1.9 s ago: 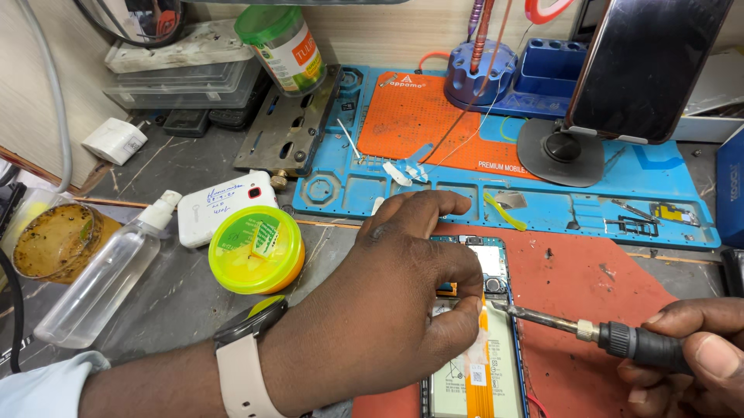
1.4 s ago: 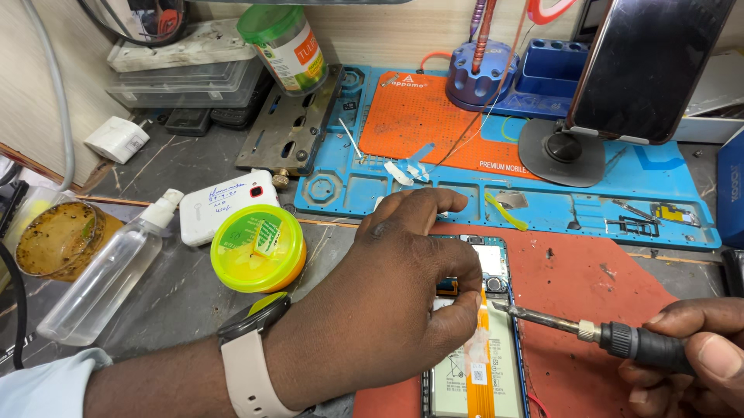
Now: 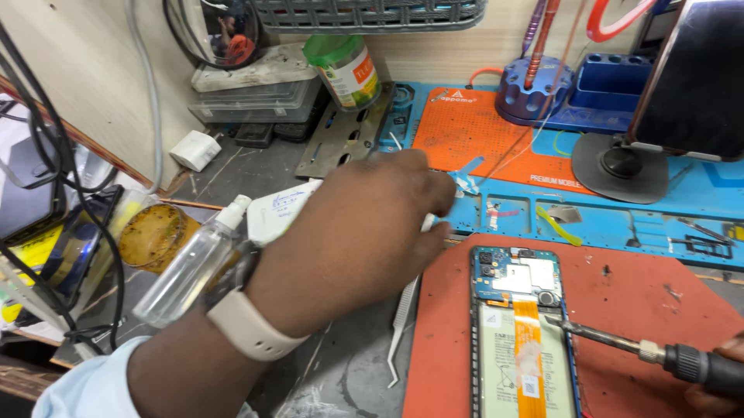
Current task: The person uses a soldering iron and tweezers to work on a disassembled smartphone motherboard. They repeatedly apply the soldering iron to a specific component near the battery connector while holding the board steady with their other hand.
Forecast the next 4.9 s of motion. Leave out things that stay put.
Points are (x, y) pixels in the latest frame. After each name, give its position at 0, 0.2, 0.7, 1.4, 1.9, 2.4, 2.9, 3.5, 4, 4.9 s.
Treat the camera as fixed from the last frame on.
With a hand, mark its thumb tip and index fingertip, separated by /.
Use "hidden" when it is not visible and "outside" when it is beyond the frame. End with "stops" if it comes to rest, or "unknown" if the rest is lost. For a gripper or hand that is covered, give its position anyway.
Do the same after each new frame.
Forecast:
thin silver solder wire: (534, 142) (525, 142) (551, 143) (541, 147) (538, 146) (519, 148) stops
left hand: (435, 236)/(430, 214) (473, 246)/(459, 222) (505, 295)/(501, 279) (518, 315)/(520, 296) (516, 308)/(510, 288) (519, 346)/(509, 324) (523, 324)/(503, 319) stops

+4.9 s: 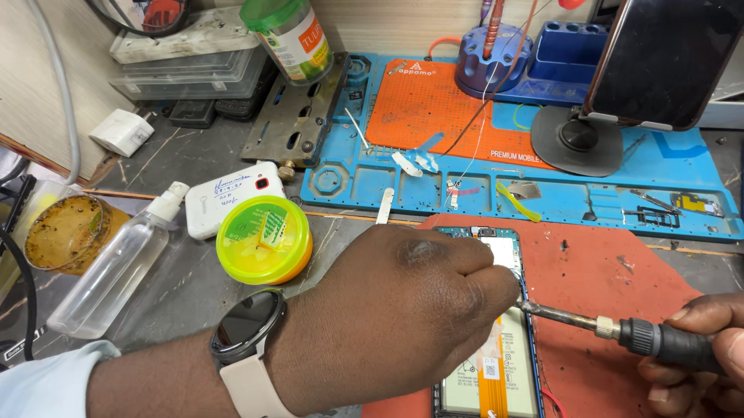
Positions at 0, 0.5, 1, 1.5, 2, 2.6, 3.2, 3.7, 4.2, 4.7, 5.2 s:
thin silver solder wire: (482, 125) (483, 127) (485, 125) (485, 126) (488, 126) (492, 126) (501, 125) stops
left hand: (492, 315)/(471, 313) (488, 315)/(471, 312) (491, 314)/(472, 310) (490, 313)/(469, 311) (492, 314)/(470, 311) (491, 304)/(468, 303) (471, 301)/(487, 286) (466, 308)/(481, 291) (466, 308)/(481, 292) (470, 309)/(474, 295) (468, 308)/(475, 289)
right hand: (728, 329)/(694, 328) (728, 328)/(693, 327) (727, 328)/(688, 325) (726, 328)/(686, 325) (727, 328)/(687, 326) (728, 329)/(689, 326) (732, 330)/(691, 325) (719, 333)/(687, 326) (709, 337)/(686, 327) (700, 343)/(685, 329) (698, 352)/(692, 334)

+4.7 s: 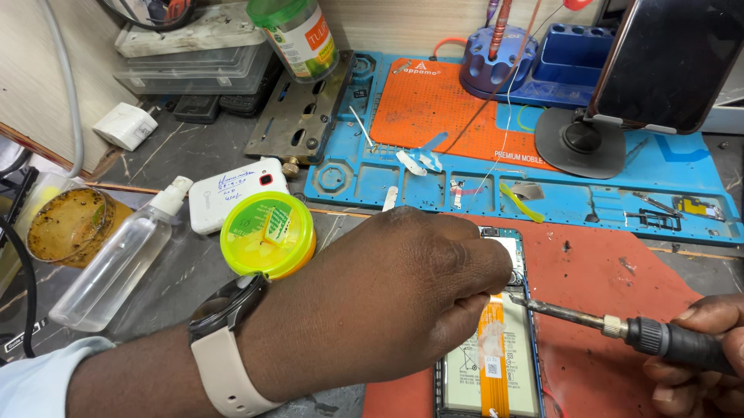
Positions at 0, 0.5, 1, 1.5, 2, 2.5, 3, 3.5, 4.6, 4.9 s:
soldering iron with black grip: (641, 334) (642, 333) (659, 337) outside (669, 307) (673, 314) (670, 315) (668, 316) (676, 303) (665, 327)
thin silver solder wire: (508, 127) (508, 126) (498, 127) (497, 128) (487, 129) (479, 132) (482, 134) (480, 135) (495, 142) (478, 138)
left hand: (476, 306)/(479, 292) (475, 304)/(481, 287) (468, 295)/(471, 275) (461, 295)/(462, 278) (460, 290)/(466, 275) (461, 298)/(466, 290) (464, 301)/(470, 292) (462, 304)/(470, 294) (472, 341)/(477, 335) (467, 290)/(462, 272)
right hand: (701, 347)/(687, 333) (699, 355)/(693, 338) (672, 390)/(687, 367) outside outside/(722, 303) outside/(720, 312) outside/(719, 322) outside/(715, 312) outside/(714, 299) outside/(707, 305)

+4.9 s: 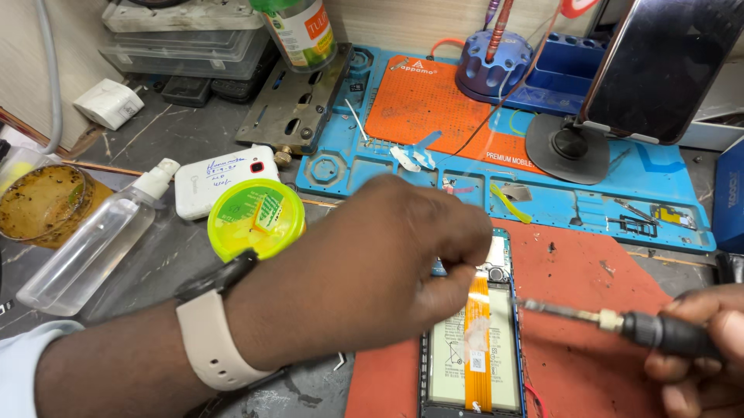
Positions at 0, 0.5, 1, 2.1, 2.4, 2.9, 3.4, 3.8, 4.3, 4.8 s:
soldering iron with black grip: (637, 327) (640, 319) (694, 291) (664, 247) (654, 242) (653, 285) (653, 300) (645, 295) (638, 292) (632, 293)
thin silver solder wire: (488, 130) (487, 126) (484, 126) (470, 111) (464, 113) (484, 113) (480, 126) (490, 130) (494, 132) (500, 138)
left hand: (469, 278)/(464, 260) (450, 280)/(450, 265) (459, 286)/(461, 269) (438, 293)/(437, 278) (434, 291)/(437, 274) (446, 263)/(452, 249) (464, 289)/(458, 272) (470, 294)/(467, 275) stops
right hand: (720, 307)/(676, 308) (701, 335)/(686, 330) (735, 295)/(727, 307) (667, 261)/(664, 219) (719, 256)/(696, 221) outside/(708, 305) outside/(665, 307) outside/(687, 308) (734, 278)/(674, 306) (730, 279)/(662, 304)

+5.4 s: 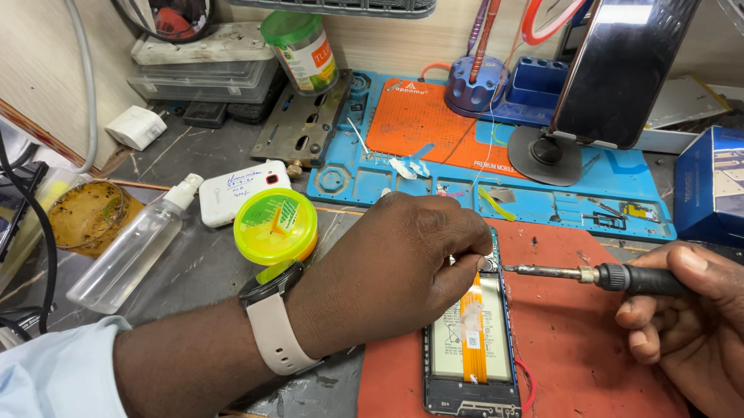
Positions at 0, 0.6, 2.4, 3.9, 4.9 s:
soldering iron with black grip: (611, 276) (614, 276) (607, 278) (594, 291) (601, 294)
thin silver solder wire: (492, 140) (493, 139) (463, 132) stops
left hand: (474, 267)/(472, 255) (479, 270)/(480, 259) (377, 210)/(375, 205) (471, 284)/(456, 267) (465, 260)/(458, 249)
right hand: (688, 257)/(633, 281) (689, 258)/(636, 283) (638, 260)/(617, 295) (664, 266)/(635, 294) (680, 271)/(640, 294)

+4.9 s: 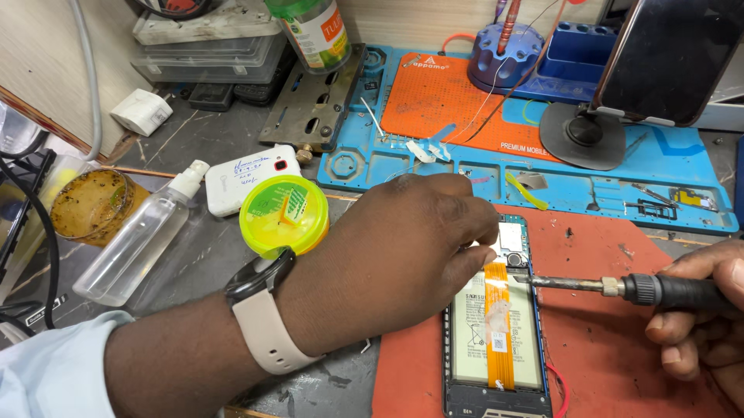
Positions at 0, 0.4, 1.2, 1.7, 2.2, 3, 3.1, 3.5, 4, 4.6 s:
soldering iron with black grip: (638, 289) (645, 276) (645, 272) (646, 272) (645, 272) (643, 274) (643, 273) (641, 280) (632, 289) (632, 287)
left hand: (487, 259)/(479, 245) (505, 301)/(496, 264) (506, 287)/(504, 274) (509, 290)/(509, 274) (510, 281)/(503, 269) (523, 298)/(495, 280) (518, 294)/(498, 280) (512, 280)/(500, 273) (508, 278)/(491, 271) (509, 284)/(494, 274)
right hand: (738, 267)/(686, 291) outside/(691, 287) (742, 260)/(692, 280) outside/(693, 275) (743, 265)/(693, 277) (738, 262)/(690, 279) (737, 261)/(691, 280) (739, 264)/(694, 287) (723, 264)/(686, 291) (723, 262)/(682, 286)

